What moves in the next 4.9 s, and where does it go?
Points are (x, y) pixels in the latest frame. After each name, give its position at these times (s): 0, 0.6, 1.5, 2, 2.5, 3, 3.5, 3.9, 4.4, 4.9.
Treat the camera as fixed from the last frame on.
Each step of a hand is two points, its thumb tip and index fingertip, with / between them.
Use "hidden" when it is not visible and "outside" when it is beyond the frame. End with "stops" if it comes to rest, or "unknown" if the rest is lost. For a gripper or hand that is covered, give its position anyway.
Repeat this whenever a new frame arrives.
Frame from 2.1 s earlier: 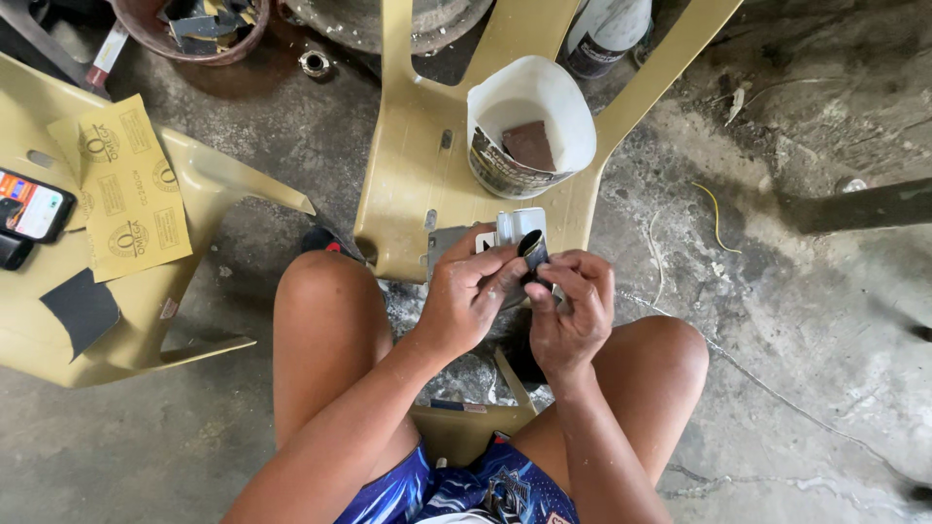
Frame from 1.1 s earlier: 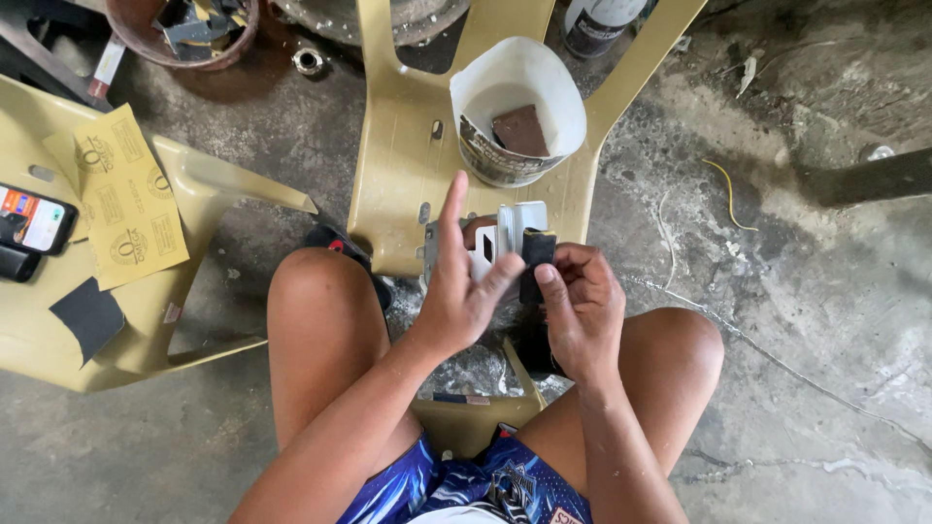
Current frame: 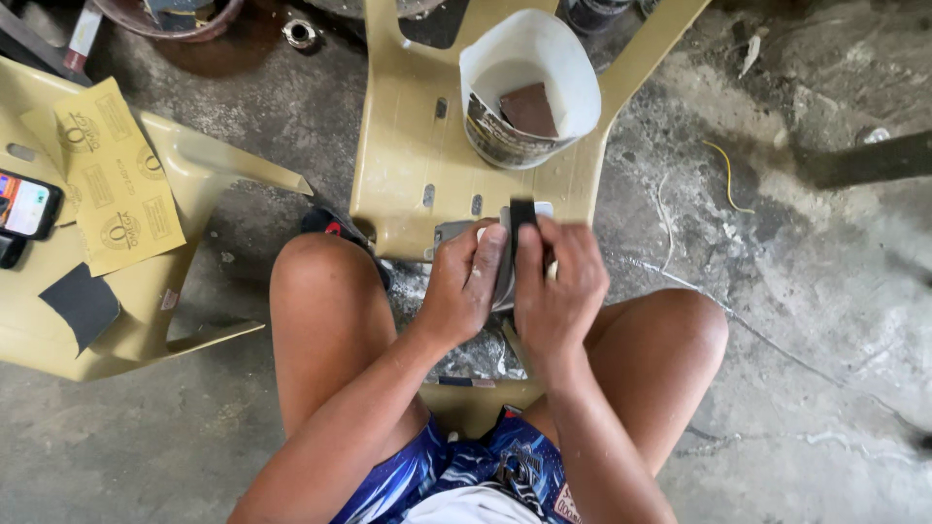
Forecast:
grey curved plastic cover: (504, 250) (513, 236) (511, 237) (489, 237) (513, 255) (494, 225) (484, 228) (488, 236) (494, 241) (515, 251)
folded black sandpaper: (521, 229) (513, 267) (505, 268) (509, 222) (524, 325) (508, 251) (508, 225) (503, 242) (491, 290) (522, 319)
left hand: (493, 226)/(509, 240) (491, 232)/(505, 246) (488, 243)/(502, 270) (490, 248)/(501, 270) (443, 226)/(491, 238) (481, 248)/(502, 253) (491, 252)/(511, 260) (485, 244)/(499, 264) (475, 239)/(496, 258) (447, 212)/(486, 232)
right hand: (524, 236)/(531, 226) (519, 250)/(523, 238) (513, 261)/(521, 238) (511, 263)/(512, 239) (523, 333)/(545, 323) (509, 264)/(517, 249) (513, 266)/(517, 241) (513, 266)/(512, 238) (504, 281)/(501, 254) (516, 329)/(532, 314)

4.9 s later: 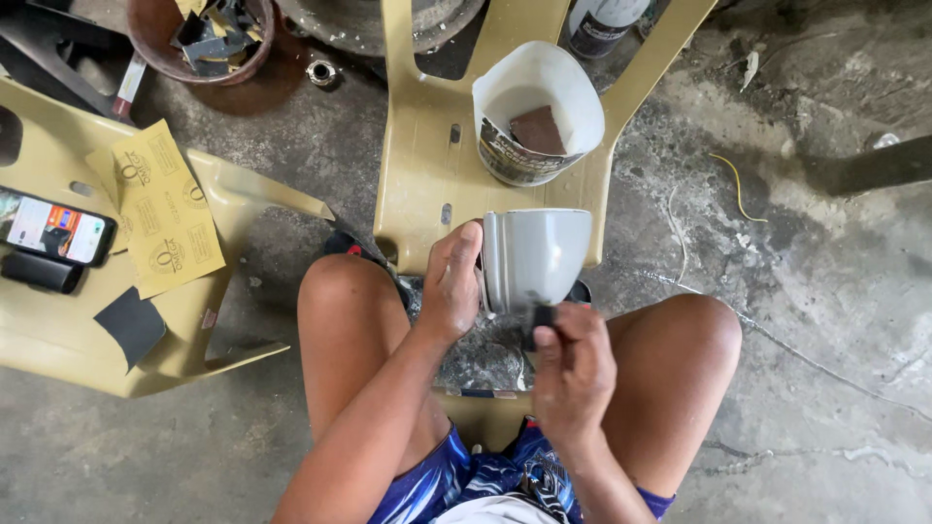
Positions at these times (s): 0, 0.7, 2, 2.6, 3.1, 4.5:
grey curved plastic cover: (533, 259) (539, 302) (491, 263) (487, 261) (501, 276) (513, 260)
folded black sandpaper: (542, 323) (660, 271) (522, 288) (504, 297) (512, 268) (516, 263)
left hand: (469, 225)/(505, 243) (486, 235)/(523, 256) (454, 229)/(493, 222) (456, 227)/(490, 232) (472, 246)/(496, 233) (485, 234)/(527, 256)
right hand: (537, 333)/(551, 318) (675, 273)/(711, 256) (520, 306)/(529, 295) (505, 291)/(509, 277) (503, 284)/(505, 270) (526, 283)/(523, 266)

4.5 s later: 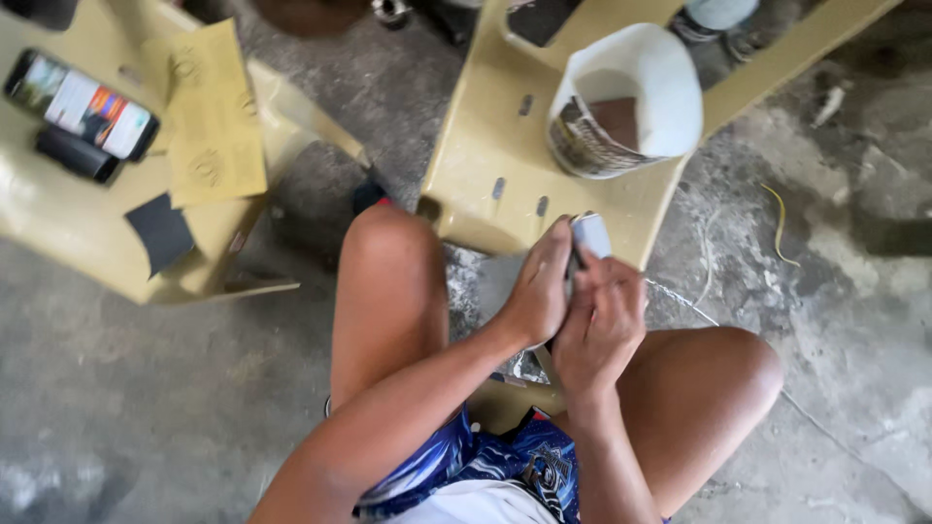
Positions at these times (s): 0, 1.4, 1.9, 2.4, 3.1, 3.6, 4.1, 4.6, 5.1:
grey curved plastic cover: (574, 255) (559, 232) (574, 240) (579, 238) (560, 230) (575, 237) (563, 229) (550, 237) (570, 243)
folded black sandpaper: (578, 259) (563, 278) (566, 255) (558, 311) (545, 298) (588, 339) (578, 277) (586, 270) (581, 276)
left hand: (553, 222)/(587, 254) (520, 201)/(568, 198) (534, 215)/(560, 202) (498, 189)/(558, 185) (488, 185)/(548, 182) (501, 192)/(564, 188) (558, 267)/(616, 247) (564, 257)/(601, 262) (552, 241)/(603, 240)
right hand: (585, 282)/(585, 263) (571, 277)/(579, 267) (567, 283)/(571, 271) (563, 318)/(575, 307) (550, 306)/(555, 295) (577, 341)/(595, 328) (589, 283)/(598, 261) (593, 286)/(592, 269) (580, 299)/(585, 277)

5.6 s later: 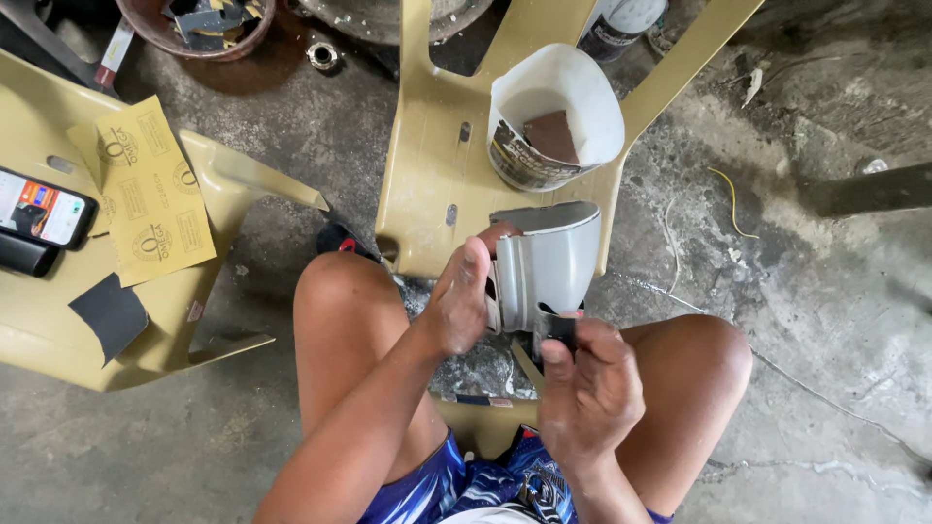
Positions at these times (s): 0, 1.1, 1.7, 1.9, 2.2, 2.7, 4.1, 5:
grey curved plastic cover: (542, 265) (523, 258) (500, 266) (488, 256) (496, 262) (532, 276) (506, 256) (501, 254)
folded black sandpaper: (555, 333) (543, 320) (544, 282) (535, 298) (532, 312) (590, 363) (534, 302) (536, 360)
left hand: (466, 240)/(537, 256) (501, 295)/(548, 267) (513, 300)/(538, 286) (509, 294)/(538, 283) (509, 295)/(551, 281) (440, 261)/(506, 268) (520, 287)/(544, 280) (427, 244)/(488, 241)
right hand: (556, 344)/(592, 321) (541, 324)/(557, 309) (547, 306)/(550, 288) (547, 308)/(549, 291) (548, 309)/(548, 293) (577, 374)/(593, 361) (549, 301)/(551, 284) (540, 359)/(545, 348)

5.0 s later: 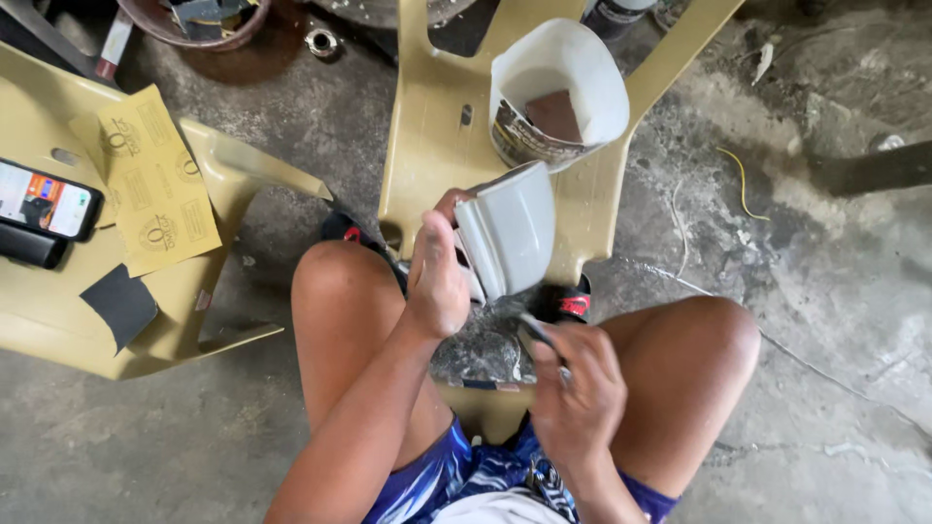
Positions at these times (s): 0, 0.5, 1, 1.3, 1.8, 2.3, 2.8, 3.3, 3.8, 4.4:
grey curved plastic cover: (504, 233) (515, 229) (491, 242) (510, 243) (542, 277) (540, 253) (518, 243) (529, 249) (541, 245) (553, 248)
folded black sandpaper: (540, 339) (525, 294) (554, 239) (547, 239) (660, 332) (565, 297) (549, 304) (546, 277) (531, 284) (526, 287)
left hand: (429, 223)/(490, 220) (479, 270)/(530, 251) (519, 253)/(545, 257) (512, 248)/(544, 252) (465, 240)/(526, 262) (507, 277)/(547, 269) (523, 273)/(542, 274) (525, 274)/(540, 279) (505, 282)/(538, 271) (498, 278)/(529, 265)
right hand: (545, 338)/(550, 327) (532, 298)/(538, 280) (539, 254)/(552, 242) (544, 272)/(553, 261) (653, 341)/(688, 329) (561, 305)/(582, 298) (547, 290)/(561, 281) (550, 302)/(554, 289) (536, 312)/(543, 297) (537, 310)/(539, 296)

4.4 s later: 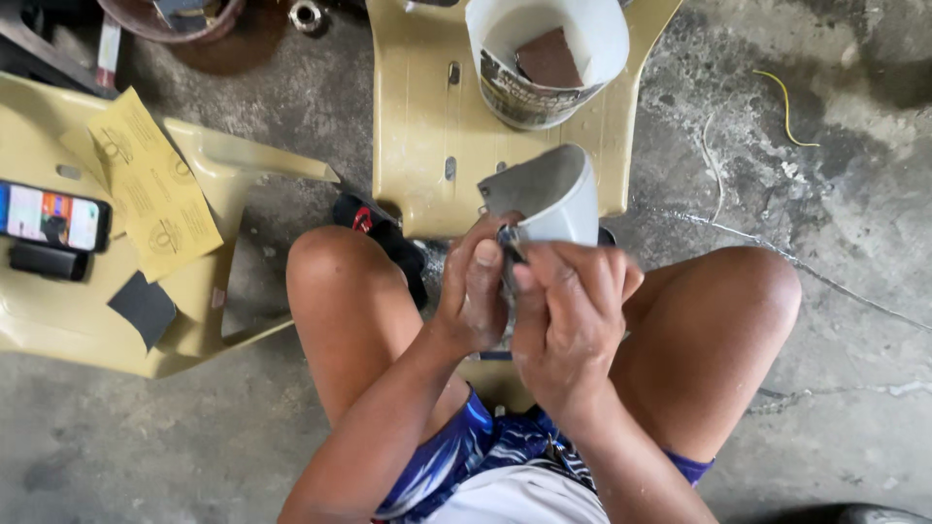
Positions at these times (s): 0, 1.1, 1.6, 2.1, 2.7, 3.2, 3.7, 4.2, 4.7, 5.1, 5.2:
grey curved plastic cover: (545, 207) (488, 223) (516, 133) (531, 106) (540, 113) (547, 123) (553, 132) (549, 135) (547, 142) (552, 125) (542, 139)
folded black sandpaper: (514, 253) (567, 289) (545, 193) (536, 162) (533, 167) (529, 170) (521, 181) (518, 194) (502, 211) (545, 146) (508, 193)
left hand: (484, 247)/(524, 228) (465, 173)/(487, 164) (464, 61)/(506, 75) (510, 47)/(531, 62) (527, 66)/(535, 64) unknown
right hand: (529, 277)/(529, 262) (568, 296)/(579, 281) (542, 201)/(573, 165) (533, 172)/(562, 144) (520, 175)/(545, 159) (527, 167)/(542, 171) (517, 169)/(531, 170) (516, 179)/(530, 180) (508, 196)/(521, 215) (537, 160)/(545, 156) (515, 185)/(528, 186)

